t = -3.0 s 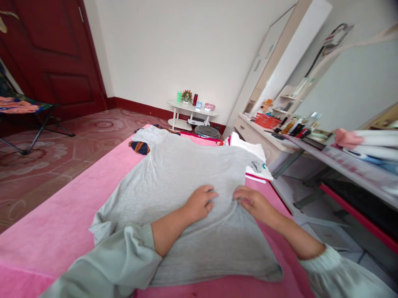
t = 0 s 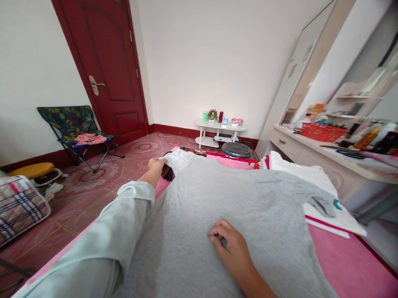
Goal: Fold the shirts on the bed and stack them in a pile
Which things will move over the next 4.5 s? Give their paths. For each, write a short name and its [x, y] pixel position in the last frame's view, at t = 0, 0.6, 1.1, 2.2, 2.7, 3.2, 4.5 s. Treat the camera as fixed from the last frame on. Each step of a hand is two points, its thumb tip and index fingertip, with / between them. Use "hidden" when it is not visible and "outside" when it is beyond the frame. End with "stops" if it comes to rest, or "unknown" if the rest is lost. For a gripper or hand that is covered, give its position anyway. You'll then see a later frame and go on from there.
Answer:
gray T-shirt: [230, 211] [246, 216] [215, 241] [242, 246] [249, 231] [240, 218] [238, 233]
left hand: [167, 161]/[164, 161] [231, 179]/[233, 169] [172, 223]/[174, 201] outside [244, 245]/[245, 227] [234, 225]/[228, 204] [233, 224]/[228, 204]
right hand: [214, 236]/[209, 240] [216, 239]/[210, 242] [221, 230]/[217, 220] [243, 165]/[243, 164] [245, 186]/[246, 181] [232, 174]/[233, 172] [241, 202]/[235, 193]

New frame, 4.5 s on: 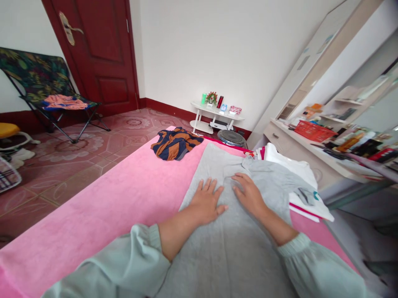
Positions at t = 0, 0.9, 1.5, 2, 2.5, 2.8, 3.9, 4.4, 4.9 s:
gray T-shirt: [231, 214] [238, 241] [239, 239] [238, 208] [245, 209] [234, 213] [232, 202] [229, 205] [226, 203]
left hand: [228, 206]/[224, 188] outside outside [198, 201]/[212, 197] [203, 190]/[207, 178] [208, 193]/[205, 179] [209, 192]/[205, 178] [208, 193]/[205, 179] [220, 171]/[221, 165]
right hand: [236, 187]/[231, 178] outside outside [219, 215]/[212, 208] [221, 194]/[221, 180] [233, 185]/[228, 183] [241, 151]/[241, 150] [223, 170]/[223, 164] [226, 171]/[222, 168]

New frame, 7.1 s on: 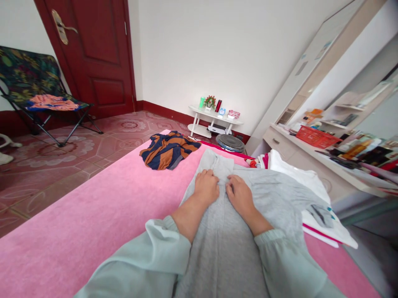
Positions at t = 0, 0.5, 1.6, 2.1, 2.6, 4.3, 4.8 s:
gray T-shirt: [231, 222] [233, 220] [236, 247] [241, 233] hidden outside [244, 291]
left hand: [216, 184]/[219, 182] [222, 190]/[227, 190] [218, 212]/[210, 192] [218, 217]/[209, 196] [217, 216]/[209, 196] unknown
right hand: [229, 185]/[227, 187] [232, 171]/[228, 168] [227, 207]/[233, 192] [342, 208]/[345, 221] unknown

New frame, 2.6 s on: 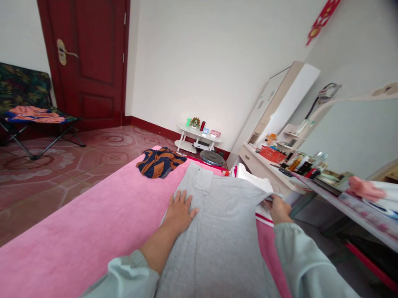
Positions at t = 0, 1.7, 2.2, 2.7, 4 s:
gray T-shirt: hidden [220, 255] [210, 241] [193, 227] [200, 213]

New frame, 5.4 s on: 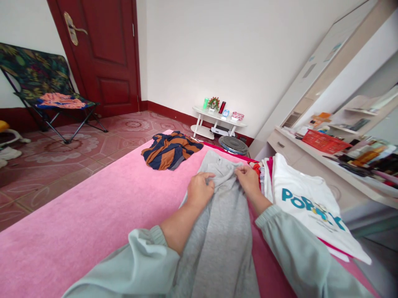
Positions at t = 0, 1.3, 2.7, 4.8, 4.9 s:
gray T-shirt: [221, 217] [212, 217] [218, 221] [218, 217] [217, 218]
left hand: [211, 181]/[215, 175] [213, 167]/[211, 164] [240, 203]/[243, 193] [226, 198]/[220, 182] [225, 198]/[219, 181]
right hand: [237, 171]/[236, 170] [240, 180]/[238, 172] [251, 173]/[244, 171] [248, 177]/[246, 174] [248, 178]/[247, 174]

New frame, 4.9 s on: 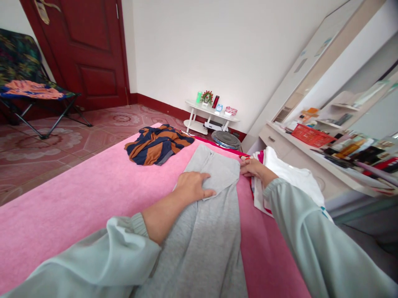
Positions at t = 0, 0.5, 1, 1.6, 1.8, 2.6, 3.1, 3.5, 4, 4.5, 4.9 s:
gray T-shirt: [207, 214] [210, 211] [208, 217] [201, 259] [198, 272] [197, 281] stops
right hand: [240, 172]/[238, 168] [245, 160]/[243, 159] [214, 186]/[212, 173] [230, 221]/[235, 202] [236, 231]/[241, 213] stops

